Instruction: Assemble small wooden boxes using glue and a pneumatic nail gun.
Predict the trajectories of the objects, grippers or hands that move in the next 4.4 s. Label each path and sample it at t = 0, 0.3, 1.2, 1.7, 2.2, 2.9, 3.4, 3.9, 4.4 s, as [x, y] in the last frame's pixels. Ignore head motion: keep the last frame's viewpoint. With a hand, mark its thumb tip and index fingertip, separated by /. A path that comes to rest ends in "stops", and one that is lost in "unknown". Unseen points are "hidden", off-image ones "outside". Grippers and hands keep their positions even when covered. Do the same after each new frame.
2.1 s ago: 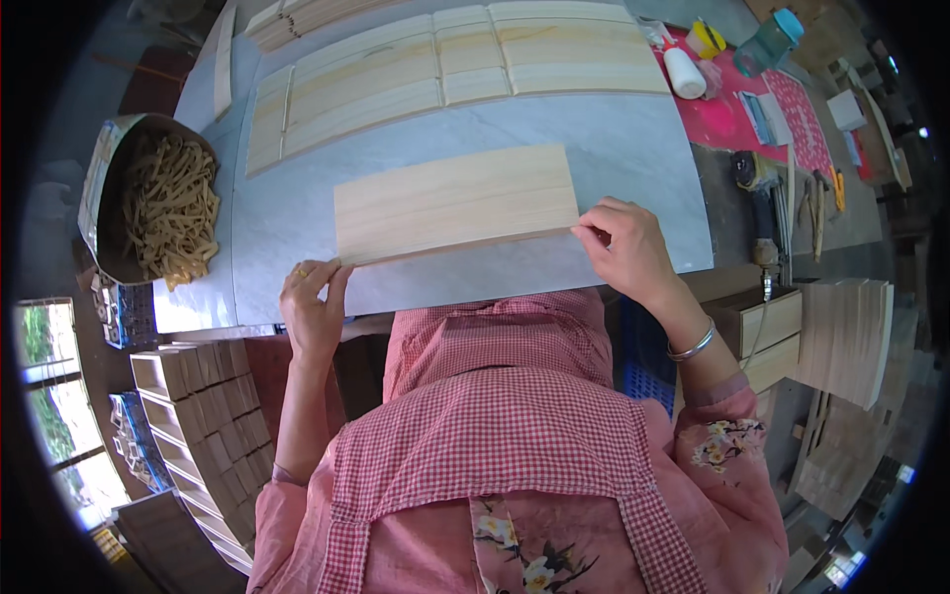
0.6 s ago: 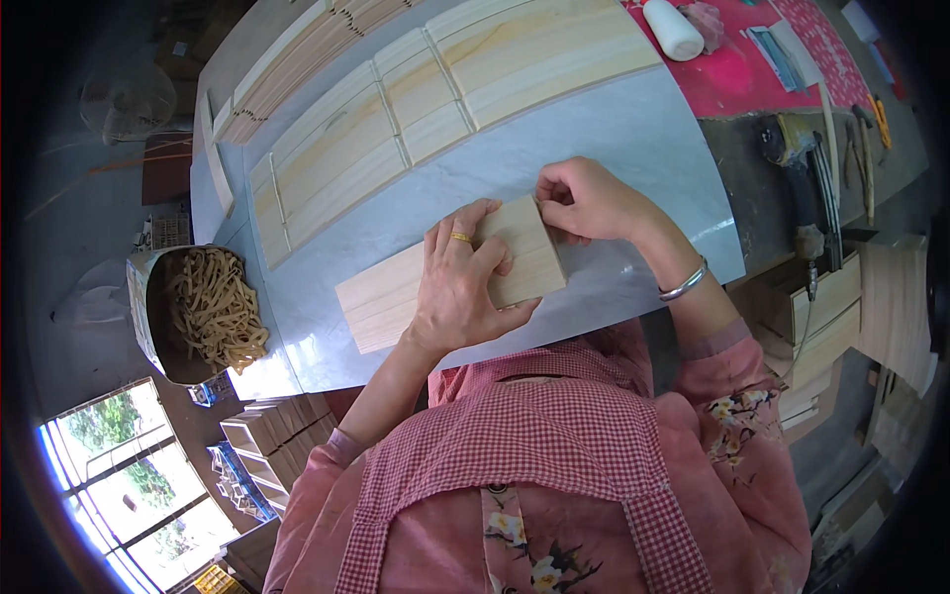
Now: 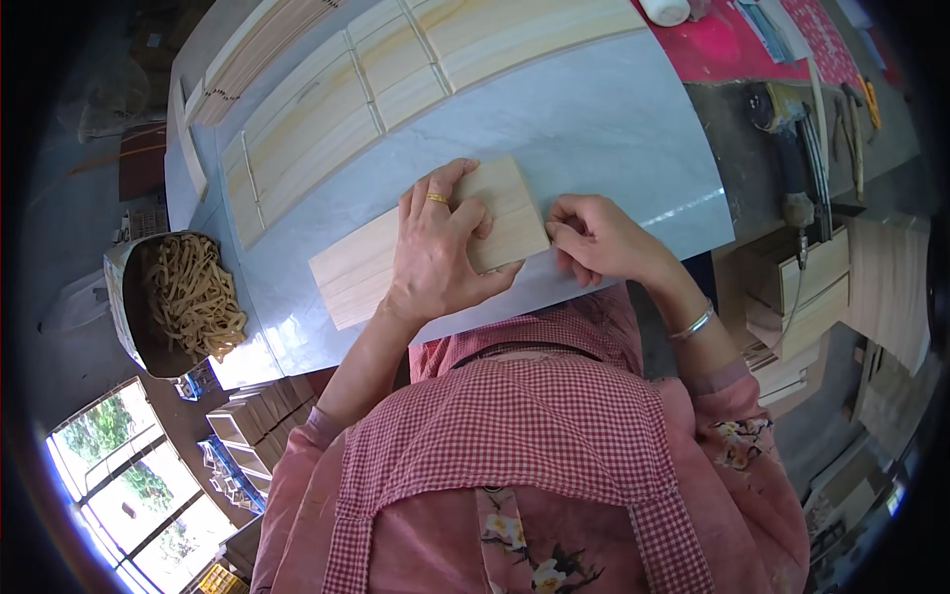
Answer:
wooden box with base panel: [423, 245] [426, 244] [421, 240] [425, 241] [423, 238] [434, 229] [439, 229] [440, 234] [440, 236]
yellow pneumatic nail gun: [787, 141] [787, 141] [787, 141] [787, 141] [788, 131] [712, 217] [630, 271] [629, 232] [609, 218]
left hand: [503, 260]/[477, 236] [506, 257]/[479, 234] [514, 244]/[482, 221] [515, 241]/[483, 224] [520, 235]/[490, 203] [530, 217]/[503, 175] [532, 217]/[506, 175] [532, 226]/[505, 182] [533, 226]/[504, 183]
right hand: [560, 236]/[560, 246] [560, 230]/[564, 241] [564, 233]/[565, 230] [562, 236]/[567, 236] [781, 159]/[803, 136] [708, 249]/[724, 238] [628, 311]/[645, 297] [625, 281]/[643, 258] [611, 265]/[630, 251]

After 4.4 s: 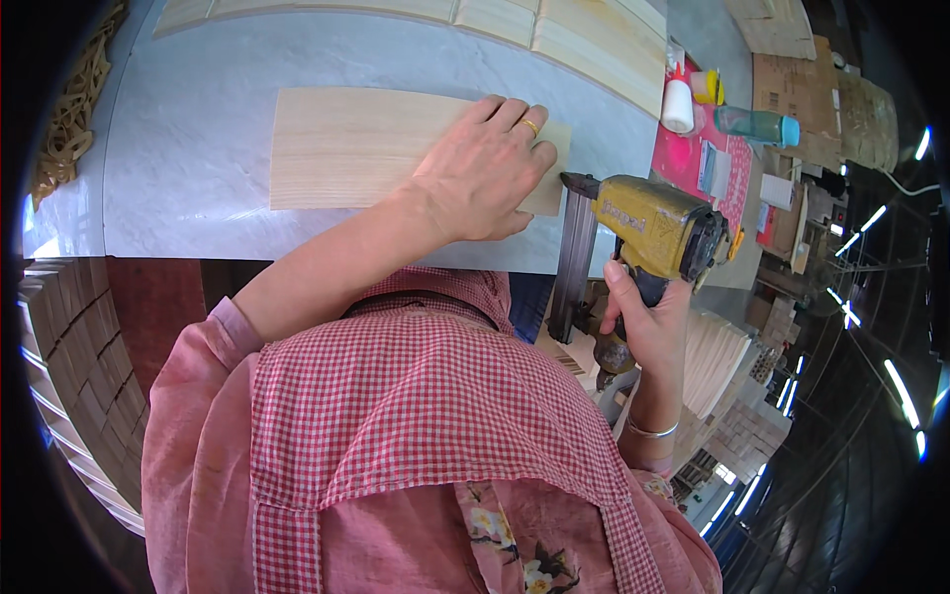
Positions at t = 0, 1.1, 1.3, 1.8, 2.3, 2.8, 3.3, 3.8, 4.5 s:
wooden box with base panel: [416, 151] [419, 156] [419, 160] [423, 150] [553, 147] [553, 145] [537, 148] [527, 147] [515, 131]
yellow pneumatic nail gun: [643, 241] [656, 180] [657, 179] [679, 235] [640, 254] [641, 247] [637, 252] [564, 263] [556, 227]
left hand: [522, 197]/[527, 150] [523, 203]/[530, 149] [525, 205]/[531, 149] [313, 182]/[332, 84] [463, 175]/[476, 87] [467, 172]/[477, 91] [445, 185]/[470, 94] [442, 192]/[468, 98] [444, 194]/[443, 74]
right hand: [612, 266]/[617, 261] [631, 208]/[632, 232] [631, 207]/[632, 229] [645, 248]/[645, 247] [614, 274]/[617, 270] [618, 268]/[620, 269] [608, 277]/[615, 271] [541, 303]/[550, 285] [532, 260]/[540, 257]

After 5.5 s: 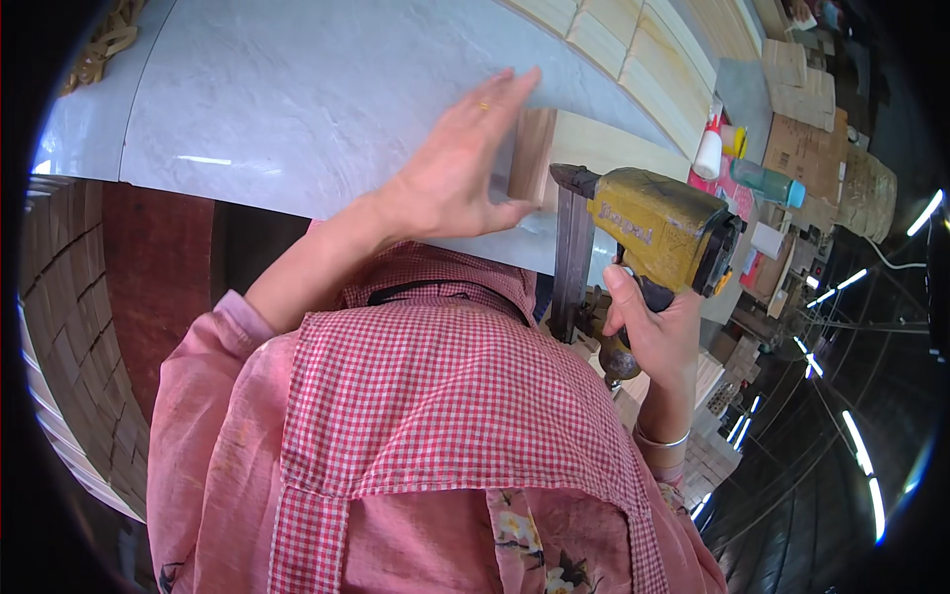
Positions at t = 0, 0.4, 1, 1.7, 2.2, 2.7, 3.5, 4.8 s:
wooden box with base panel: [606, 151] [585, 155] [571, 163] [583, 172] [571, 170] [573, 173] [268, 89] hidden
yellow pneumatic nail gun: [647, 242] [675, 215] [675, 185] [707, 220] [701, 203] [705, 195] [680, 245] hidden
left hand: [513, 192]/[530, 74] [527, 170]/[500, 67] [540, 179]/[505, 74] [586, 221]/[611, 173] [588, 207]/[607, 162] [591, 205]/[610, 162] [201, 162]/[229, 144] unknown
right hand: [617, 266]/[618, 258] [645, 243]/[644, 242] [652, 204]/[651, 216] [691, 236]/[689, 244] [687, 220]/[686, 226] [695, 219]/[695, 223] [664, 261]/[685, 254] [683, 152]/[688, 143]

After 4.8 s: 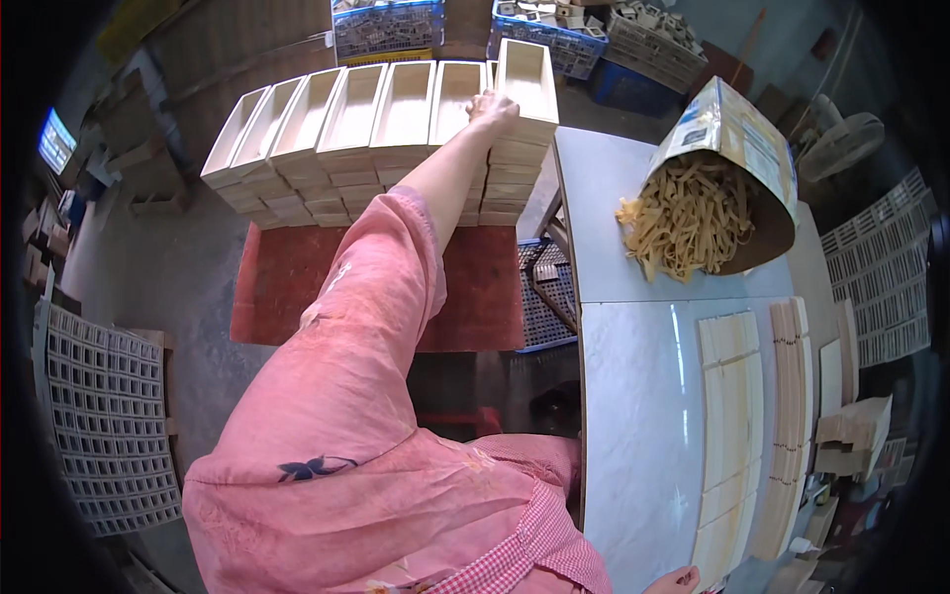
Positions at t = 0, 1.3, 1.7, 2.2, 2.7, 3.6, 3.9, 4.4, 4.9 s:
grooved folding wooden strip: [708, 416] [696, 421] [713, 443] [687, 451] [680, 458] [687, 457] stops
grooved folding wooden strip: [704, 542] [685, 543] [693, 558] [657, 547] [649, 574] [637, 575] [625, 570] [666, 529] [649, 524]
left hand: [504, 105]/[495, 99] [706, 334]/[721, 338] [672, 382]/[673, 382] [671, 404]/[684, 408] [670, 417]/[674, 414] unknown
right hand: [681, 592]/[688, 590] [673, 583]/[684, 578] [679, 565]/[689, 563] [667, 542]/[690, 528] [676, 561]/[687, 562] [690, 544]/[691, 549] [681, 570]/[686, 570] [678, 567]/[690, 565] [651, 561]/[657, 562]

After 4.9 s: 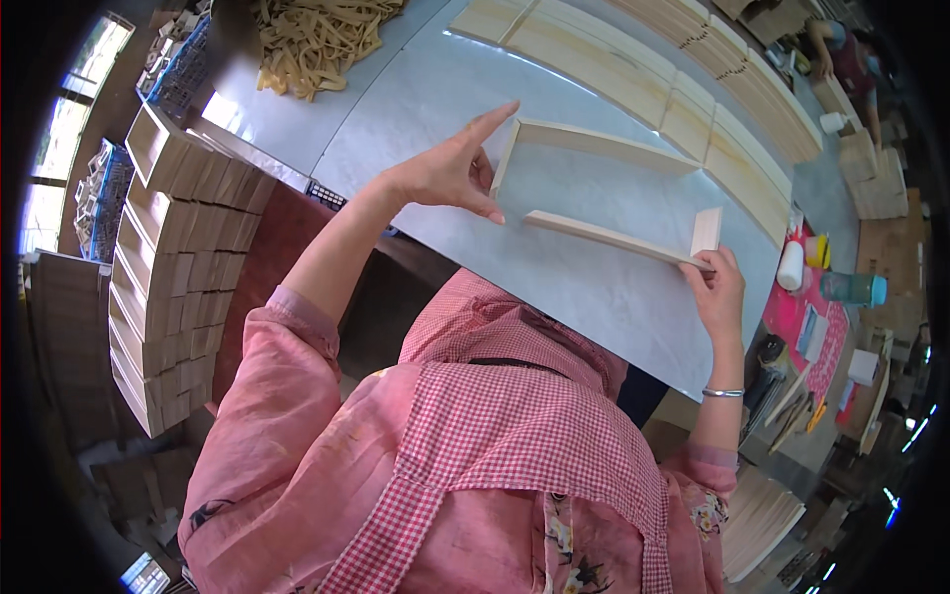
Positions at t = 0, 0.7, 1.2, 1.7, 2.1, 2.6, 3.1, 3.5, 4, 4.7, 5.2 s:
grooved folding wooden strip: [591, 143] [594, 143] [601, 146] [596, 143] [587, 144] [633, 194] [647, 217] [651, 220] stops
grooved folding wooden strip: [626, 242] [647, 197] [647, 204] [644, 202] [631, 206] [662, 254] [613, 277] [617, 277] [789, 358] stops
tan rubber band: hidden hidden hidden hidden hidden hidden hidden hidden [347, 3] [695, 329] [657, 313]
left hand: [498, 219]/[511, 110] [497, 212]/[517, 123] [491, 213]/[510, 125] [486, 212]/[503, 121] [481, 204]/[495, 115] [522, 243]/[569, 169] [554, 258]/[600, 192] [536, 210]/[566, 141] [376, 21]/[378, 21] [662, 320]/[664, 308] [625, 311]/[636, 294]
right hand: [687, 266]/[696, 262] [667, 244]/[684, 231] [670, 235]/[703, 176] [668, 243]/[692, 171] [660, 256]/[688, 183] [673, 322]/[715, 259] [685, 347]/[729, 284] [686, 346]/[729, 285] [699, 356]/[738, 302] [670, 305]/[686, 274] [646, 317]/[664, 316]

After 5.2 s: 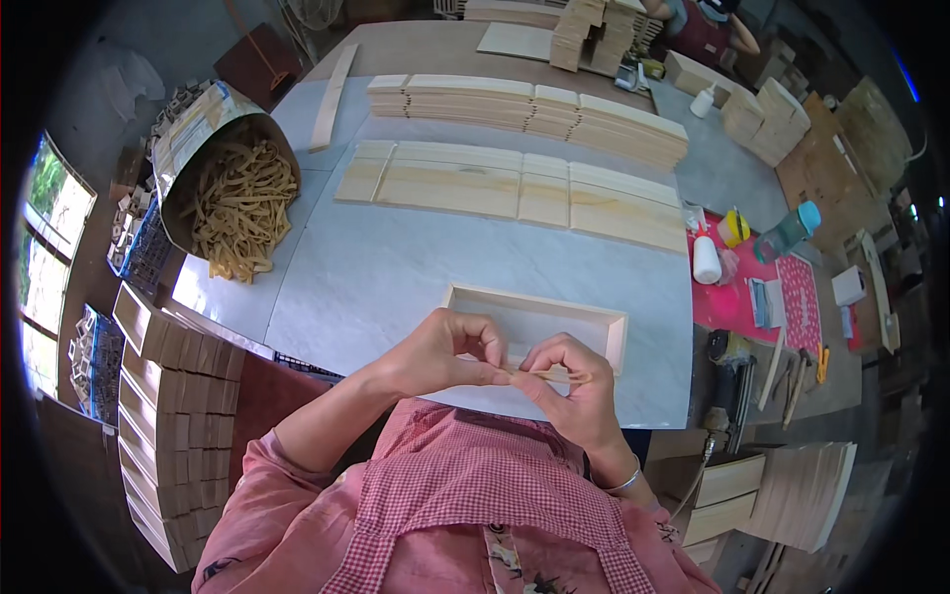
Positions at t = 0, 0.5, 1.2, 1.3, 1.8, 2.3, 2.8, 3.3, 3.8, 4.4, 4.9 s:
grooved folding wooden strip: [527, 304] [527, 304] [527, 304] [527, 304] [525, 299] [524, 310] [525, 308] [521, 317] stops
grooved folding wooden strip: [564, 376] [564, 376] [564, 376] [564, 376] [507, 343] [552, 393] [580, 372] [580, 338] [578, 337] [595, 360] [596, 365]
tan rubber band: [527, 374] [506, 359] [534, 295] [534, 302] [530, 353] hidden hidden hidden hidden hidden hidden
left hand: [499, 383]/[497, 367] [472, 340]/[469, 332] [409, 353]/[416, 284] [411, 358]/[421, 289] [436, 355]/[434, 324] [427, 355]/[443, 327] [425, 358]/[439, 328] [421, 361]/[429, 320] [420, 371]/[427, 330] [419, 368]/[425, 331] [411, 358]/[416, 320]
right hand: [519, 381]/[533, 375] [523, 407]/[542, 403] [632, 380]/[664, 343] [635, 385]/[665, 346] [620, 389]/[644, 388] [602, 391]/[610, 383] [594, 388]/[604, 379] [584, 399]/[598, 387] [588, 402]/[595, 372] stops

